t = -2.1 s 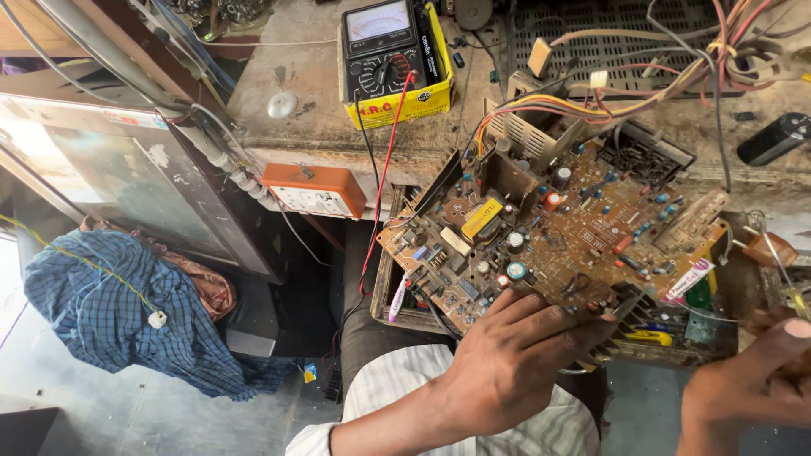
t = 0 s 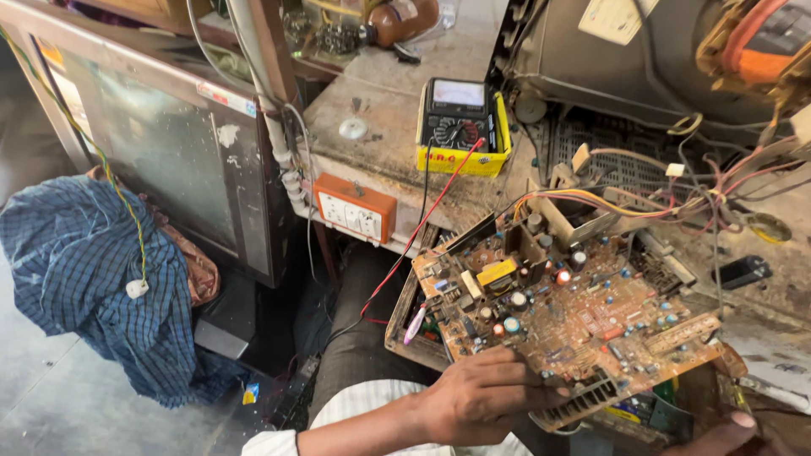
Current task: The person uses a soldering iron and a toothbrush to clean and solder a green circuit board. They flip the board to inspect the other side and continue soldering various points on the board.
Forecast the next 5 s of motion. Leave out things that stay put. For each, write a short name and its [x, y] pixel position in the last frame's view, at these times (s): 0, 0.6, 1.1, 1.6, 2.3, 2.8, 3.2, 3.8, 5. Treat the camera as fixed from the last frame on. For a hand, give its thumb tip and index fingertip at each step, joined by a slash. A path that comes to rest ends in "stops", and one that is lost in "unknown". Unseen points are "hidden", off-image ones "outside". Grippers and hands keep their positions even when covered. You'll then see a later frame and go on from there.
brown circuit board: [568, 317] [571, 303] [551, 297] [525, 289] [577, 297] [587, 303] [586, 306] [583, 304] [550, 299]
thin yellow-handled screwdriver: [739, 398] hidden hidden hidden [498, 309] [495, 311] [495, 314] [495, 309] [481, 306]
left hand: [516, 411]/[559, 398] [565, 413]/[600, 392] unknown

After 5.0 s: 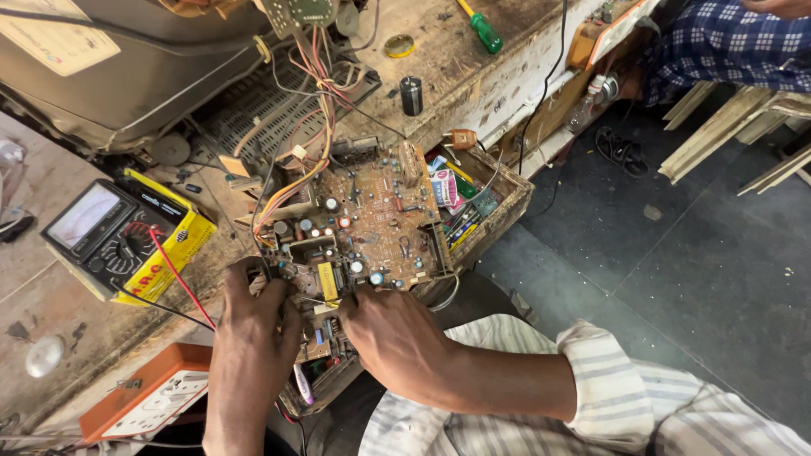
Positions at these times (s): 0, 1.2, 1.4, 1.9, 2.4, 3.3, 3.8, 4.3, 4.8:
right hand: [372, 324]/[363, 312] [363, 328]/[366, 327] [365, 324]/[365, 324] [362, 323]/[362, 322] [364, 322]/[362, 321] [354, 336]/[359, 331] [353, 327]/[341, 311] [347, 340]/[333, 318] [344, 340]/[336, 320]

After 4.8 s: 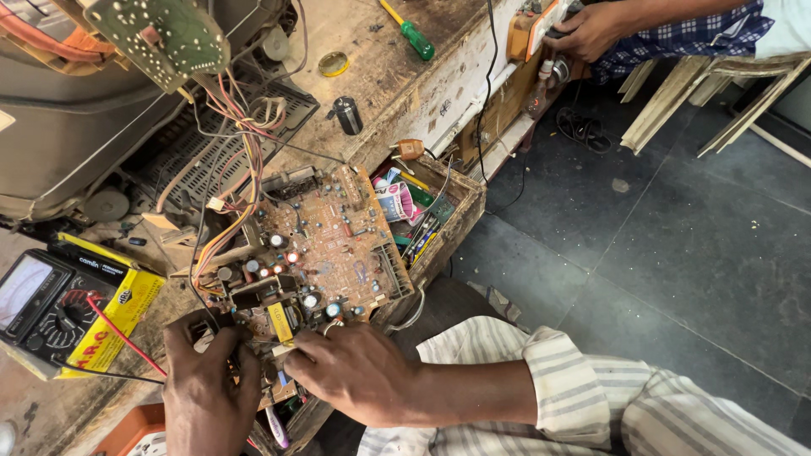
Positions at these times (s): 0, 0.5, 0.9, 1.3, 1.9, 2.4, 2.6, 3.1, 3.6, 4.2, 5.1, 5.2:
right hand: [306, 379]/[295, 360] [310, 379]/[305, 363] [316, 379]/[300, 362] [322, 380]/[306, 361] [328, 362]/[329, 353] [337, 371]/[321, 355] [344, 364]/[326, 353] [332, 377]/[318, 361] [325, 363]/[317, 355] [332, 359]/[330, 348] [337, 378]/[322, 350] [336, 376]/[319, 350]

